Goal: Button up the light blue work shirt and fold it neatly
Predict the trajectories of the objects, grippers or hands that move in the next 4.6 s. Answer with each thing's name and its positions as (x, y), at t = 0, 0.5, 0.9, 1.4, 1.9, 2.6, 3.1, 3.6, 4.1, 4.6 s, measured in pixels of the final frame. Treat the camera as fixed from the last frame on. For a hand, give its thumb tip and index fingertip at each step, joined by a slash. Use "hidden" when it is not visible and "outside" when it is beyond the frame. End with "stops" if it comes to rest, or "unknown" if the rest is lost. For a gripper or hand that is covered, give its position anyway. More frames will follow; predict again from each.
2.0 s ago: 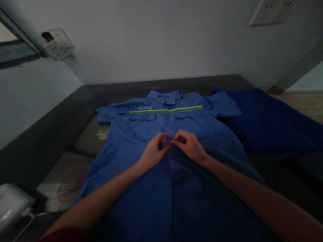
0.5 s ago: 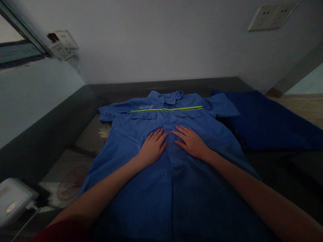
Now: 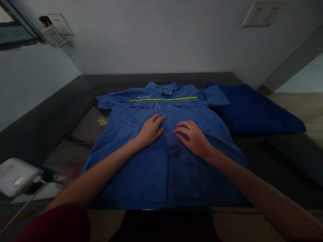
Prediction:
light blue work shirt: (166, 132) (166, 137) (167, 137) (168, 139) (170, 139) (169, 139) stops
left hand: (162, 128)/(166, 118) (162, 153)/(162, 152) (164, 158)/(162, 155) (165, 154)/(163, 154) (169, 147)/(168, 146) (170, 145)/(167, 145) (170, 147)/(167, 146) (169, 144)/(166, 144) (167, 145)/(167, 146) (167, 147)/(169, 150)
right hand: (177, 134)/(173, 133) (167, 156)/(172, 153) (182, 157)/(179, 148) (181, 147)/(176, 144) (180, 141)/(176, 135) (174, 144)/(173, 141) (175, 143)/(172, 140) (174, 145)/(170, 141) (174, 144)/(168, 145) (173, 145)/(172, 144)

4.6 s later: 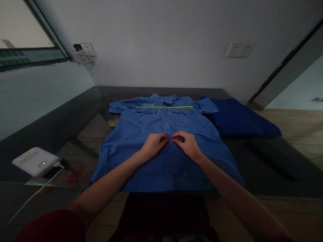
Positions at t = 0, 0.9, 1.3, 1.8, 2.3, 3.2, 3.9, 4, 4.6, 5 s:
left hand: (167, 141)/(169, 144) (170, 139)/(166, 147) (169, 138)/(165, 145) (169, 137)/(165, 144) (169, 140)/(166, 145) (169, 141)/(169, 135) stops

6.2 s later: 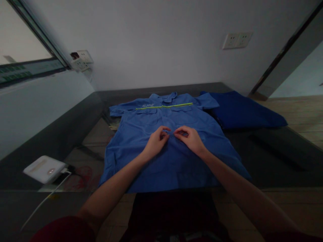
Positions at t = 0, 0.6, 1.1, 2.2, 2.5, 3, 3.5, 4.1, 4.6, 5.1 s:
left hand: (169, 136)/(171, 132) (170, 136)/(173, 132) (170, 139)/(173, 134) (171, 142)/(174, 139) (171, 138)/(172, 131) (180, 165)/(179, 161) (177, 168)/(175, 170) (175, 165)/(175, 163) (177, 170)/(175, 170) (175, 165)/(175, 166)
right hand: (175, 134)/(174, 134) (172, 136)/(175, 136) (173, 136)/(175, 136) (177, 168)/(172, 165) (183, 161)/(178, 160) (189, 157)/(189, 156) (183, 160)/(183, 160) (183, 160)/(181, 159) (183, 161)/(182, 160) (182, 163)/(179, 163)

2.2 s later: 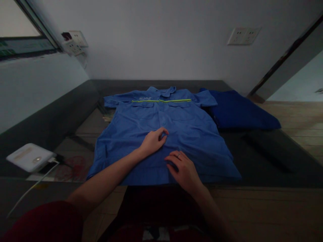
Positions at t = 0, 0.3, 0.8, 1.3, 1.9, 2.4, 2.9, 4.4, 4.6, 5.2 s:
left hand: (165, 137)/(169, 135) (165, 133)/(167, 126) (172, 160)/(172, 157) (169, 163)/(166, 165) (168, 161)/(167, 159) (169, 165)/(167, 166) (167, 161)/(167, 161) (167, 161)/(167, 163) (166, 160)/(167, 162) (164, 160)/(166, 161)
right hand: (169, 163)/(164, 160) (175, 157)/(170, 155) (182, 153)/(182, 152) (176, 156)/(175, 156) (176, 156)/(174, 155) (175, 157)/(174, 156) (174, 159)/(171, 158) (175, 160)/(170, 158) (175, 161)/(170, 159) (172, 160)/(170, 159)

